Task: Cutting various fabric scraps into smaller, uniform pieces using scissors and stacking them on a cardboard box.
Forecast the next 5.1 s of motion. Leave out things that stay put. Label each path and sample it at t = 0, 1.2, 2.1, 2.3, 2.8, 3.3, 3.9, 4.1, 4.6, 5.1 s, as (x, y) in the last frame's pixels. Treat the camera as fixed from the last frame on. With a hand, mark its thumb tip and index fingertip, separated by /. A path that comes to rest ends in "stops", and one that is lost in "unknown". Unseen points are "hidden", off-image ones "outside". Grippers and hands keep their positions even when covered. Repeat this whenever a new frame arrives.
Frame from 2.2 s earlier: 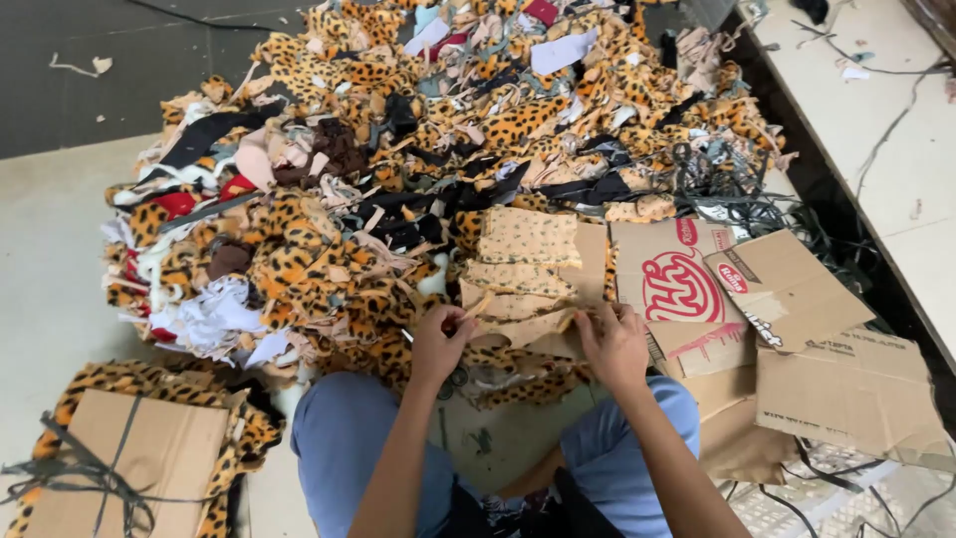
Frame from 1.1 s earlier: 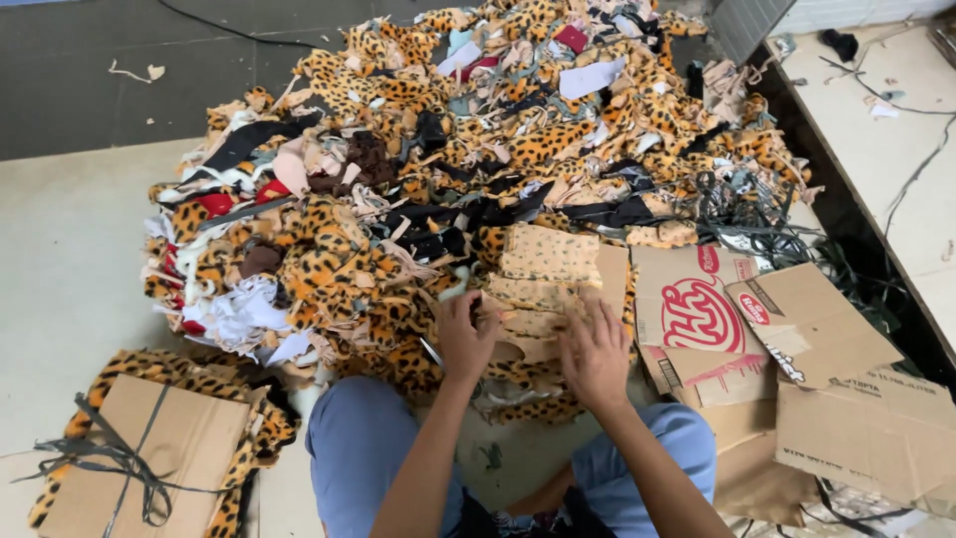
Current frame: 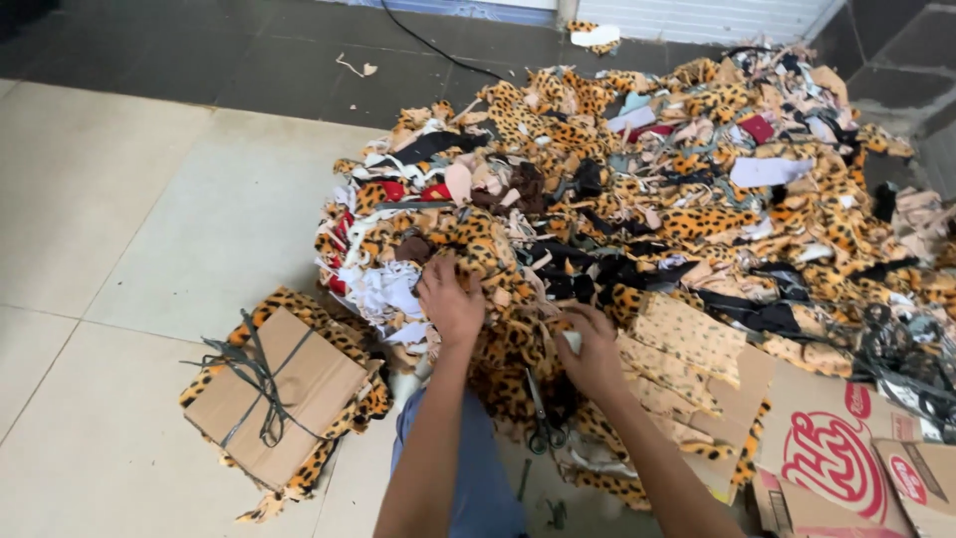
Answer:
bunch of leopard-print scraps: (496, 291) (527, 336) (480, 260) (511, 219) (522, 250) (543, 245) (536, 264) stops
bunch of white and mixed scraps: (385, 284) (385, 284) (385, 284) (385, 284) (408, 264) (467, 213) (463, 237) (461, 228) (494, 186) (485, 174)
left hand: (475, 275)/(453, 258) (587, 335)/(584, 323) (480, 283)/(483, 306) (533, 185)/(513, 206) (412, 243)/(354, 231) (528, 190)/(497, 170) (377, 257)/(342, 278) (448, 271)/(410, 283) (456, 113)/(446, 123) (453, 126)/(429, 129)
right hand: (555, 334)/(556, 314) (583, 332)/(559, 334) (491, 265)/(526, 281) (544, 206)/(536, 218) (528, 225)/(545, 210) (482, 270)/(498, 260) (444, 311)/(487, 293) (452, 262)/(490, 269) (508, 142)/(486, 171) (573, 134)/(569, 162)

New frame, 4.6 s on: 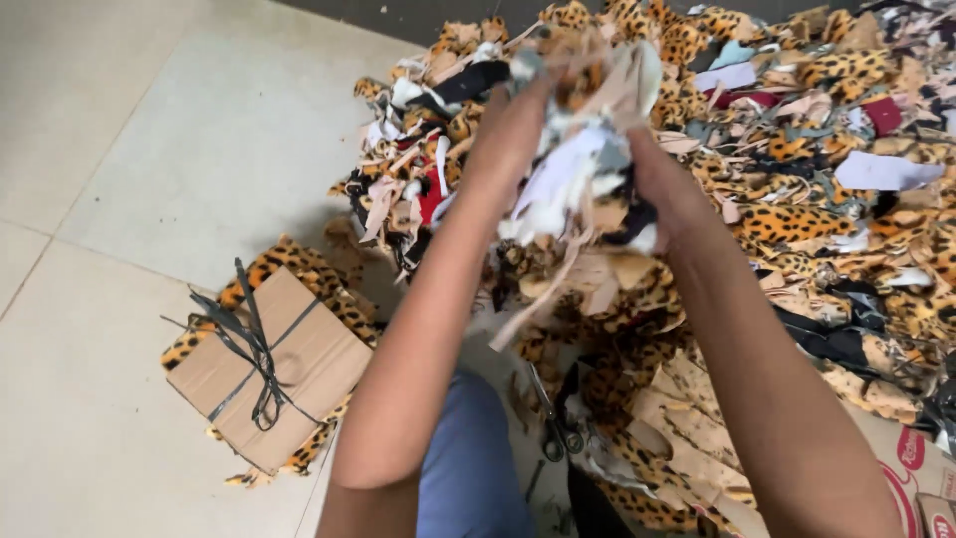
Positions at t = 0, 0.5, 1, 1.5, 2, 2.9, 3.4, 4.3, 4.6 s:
narrow leopard-print strip: hidden hidden hidden hidden hidden hidden (618, 401) (721, 458) (724, 446)
bunch of leopard-print scraps: (605, 284) (605, 284) (610, 293) (537, 297) (492, 308) (482, 308) (490, 323) stops
bunch of white and mixed scraps: (575, 164) (562, 143) (539, 165) stops
red fabric scrap: hidden hidden hidden (790, 468) (790, 468) (544, 391) stops
left hand: (560, 62)/(528, 66) (547, 79)/(502, 72) (556, 256)/(568, 217) (480, 283)/(463, 269) (447, 282)/(446, 265) (528, 353)/(516, 351) (641, 355)/(638, 352) (680, 416)/(685, 411) (676, 406)/(684, 406)
right hand: (620, 114)/(579, 150) (707, 111)/(675, 142) (579, 293)/(625, 250) (492, 356)/(496, 330) (465, 416)/(482, 350) (549, 385)/(552, 369) (709, 344)/(658, 300) (764, 476)/(757, 470) (760, 475)/(764, 466)

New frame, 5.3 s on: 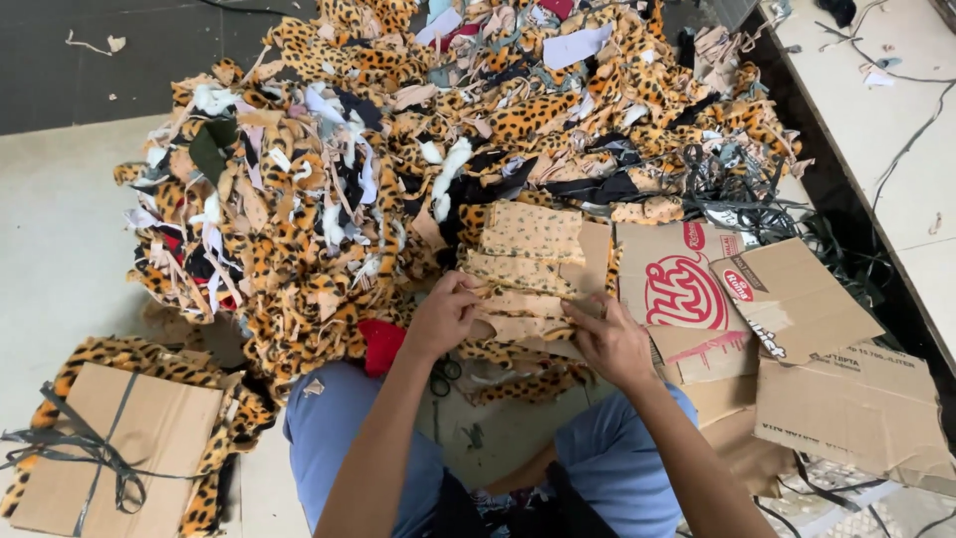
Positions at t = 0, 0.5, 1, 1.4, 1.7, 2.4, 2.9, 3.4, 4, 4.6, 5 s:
black-handled scissors: (444, 372) (444, 372) (452, 375) (458, 377) (477, 386) (530, 411) (571, 378) (556, 343) (549, 346) (556, 350) (620, 362)
narrow leopard-print strip: (523, 305) (521, 303) (537, 302) (526, 298) (507, 299) (533, 295) (557, 299) (552, 300) (552, 302) (556, 302) (509, 296)
left hand: (473, 306)/(479, 308) (463, 302)/(466, 311) (526, 324)/(535, 294) (484, 282)/(492, 269) (444, 290)/(450, 286) (511, 267)/(516, 268) (561, 298)/(551, 305) (565, 308)/(563, 304) (565, 304)/(559, 292) (565, 302)/(567, 294) (581, 328)/(597, 319)
right hand: (579, 326)/(564, 309) (604, 327)/(594, 319) (628, 329)/(617, 318) (470, 376)/(464, 368) (448, 385)/(444, 370) (541, 412)/(528, 401) (585, 376)/(561, 395) (559, 337)/(549, 360) (541, 347)/(535, 351) (547, 349)/(545, 359) (605, 358)/(605, 360)

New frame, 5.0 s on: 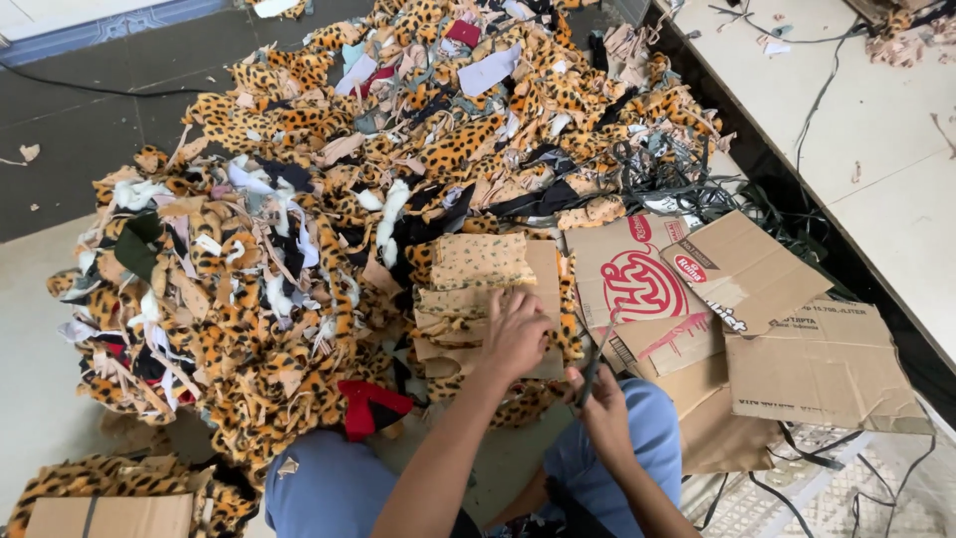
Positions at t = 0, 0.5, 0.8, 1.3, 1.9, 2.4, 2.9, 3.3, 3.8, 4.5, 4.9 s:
black-handled scissors: (592, 368) (597, 366) (501, 393) (418, 418) (432, 403) (369, 385) (354, 384) (357, 381) (365, 354) (452, 328) (402, 323)
long leopard-print strip: hidden hidden hidden (319, 313) (336, 339) (336, 344) (321, 355) (325, 345) (319, 338) (347, 250) (328, 280)
left hand: (543, 345)/(557, 333) (553, 295)/(553, 297) (423, 303)/(423, 294) (334, 314)/(324, 339) (350, 381)/(347, 350) (343, 386)/(355, 380) (332, 392)/(353, 395) (336, 397)/(353, 409) (325, 378)/(336, 398) (368, 258)/(351, 269) (334, 305)/(346, 307)
right hand: (569, 373)/(570, 373) (570, 382)/(573, 372) (485, 423)/(508, 402) (415, 452)/(448, 446) (419, 410)/(425, 383) (341, 402)/(371, 399) (336, 411)/(358, 394) (350, 406)/(373, 391) (340, 379)/(368, 356) (434, 349)/(454, 325) (403, 348)/(415, 338)

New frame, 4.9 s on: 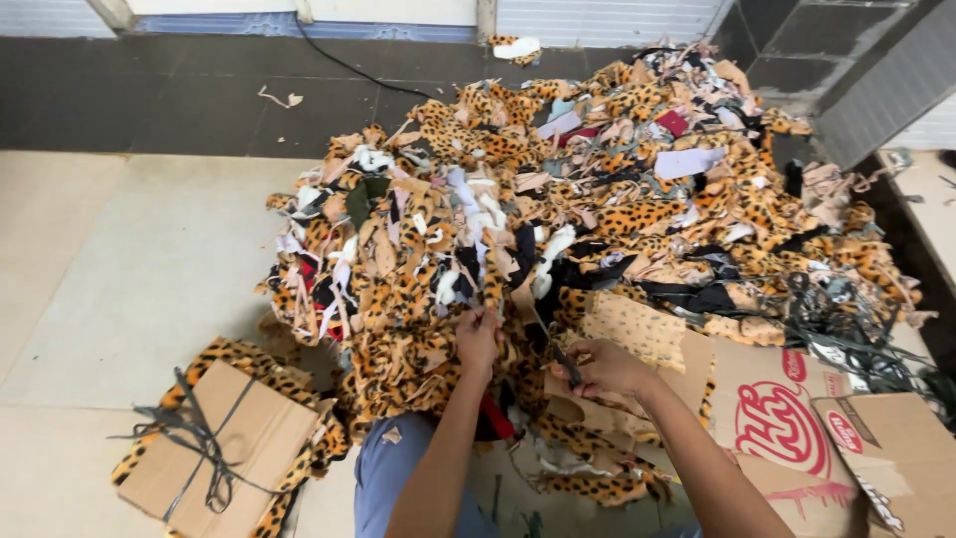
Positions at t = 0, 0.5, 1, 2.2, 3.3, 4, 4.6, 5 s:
black-handled scissors: (557, 353) (528, 357) (510, 359) (511, 354) (531, 436) (532, 447) (548, 433) (535, 430)
leopard-print fabric piece: hidden hidden hidden (375, 256) (495, 386) (486, 439) (500, 424) (488, 419)
long leopard-print strip: (491, 287) (482, 316) (479, 333) hidden hidden hidden hidden hidden
left hand: (488, 310)/(495, 316) (476, 345)/(477, 346) (476, 364)/(482, 366) (399, 263)/(385, 260) (493, 405)/(492, 374) (513, 421)/(517, 435) (522, 408)/(520, 420) (514, 404)/(511, 412)
right hand: (553, 376)/(560, 371) (520, 364)/(534, 375) (499, 374)/(515, 380) (503, 363)/(505, 379) (549, 438)/(514, 457) (550, 458)/(535, 482) (563, 455)/(554, 480) (536, 457)/(547, 467)

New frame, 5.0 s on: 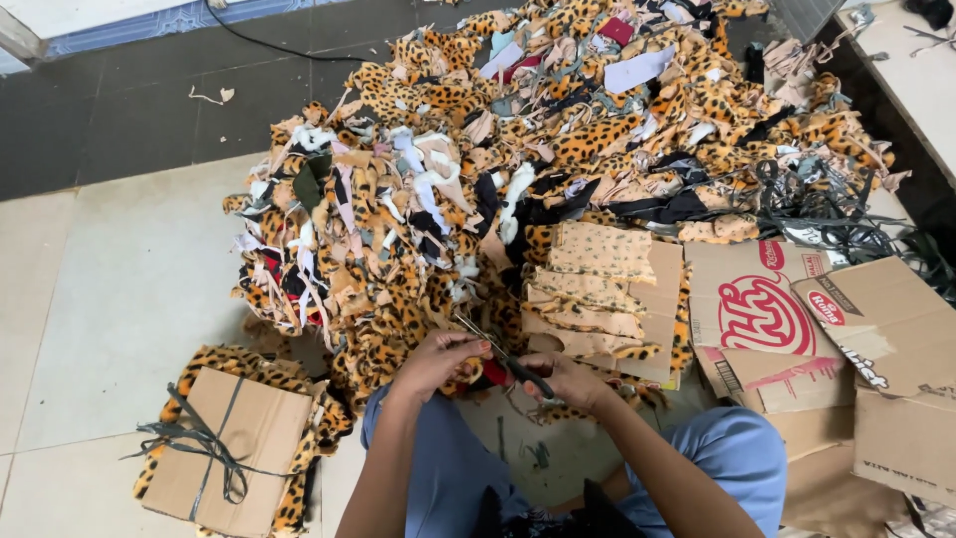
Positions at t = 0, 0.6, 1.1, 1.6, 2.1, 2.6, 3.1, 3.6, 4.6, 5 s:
black-handled scissors: (509, 363) (500, 373) (504, 394) stops
leopard-print fabric piece: (468, 363) (438, 328) (453, 328) (495, 346) (583, 338) (595, 336) (591, 328) (587, 319) (569, 319) (553, 319)
left hand: (489, 345)/(490, 352) (435, 302)/(434, 306) (454, 324)/(452, 316) (501, 333)/(503, 329) (554, 346)/(551, 337) (555, 330)/(551, 331) (537, 327)/(540, 325) (528, 318)/(529, 316) (526, 315)/(528, 311) (504, 314)/(504, 309)
right hand: (511, 388)/(527, 395) (484, 391)/(500, 396) (527, 410)/(526, 410) (516, 341)/(497, 352) (611, 332)/(619, 330) (645, 341)/(647, 333) (648, 333)/(640, 323) (652, 331)/(649, 337) (564, 343)/(570, 304) (565, 320)/(573, 282)

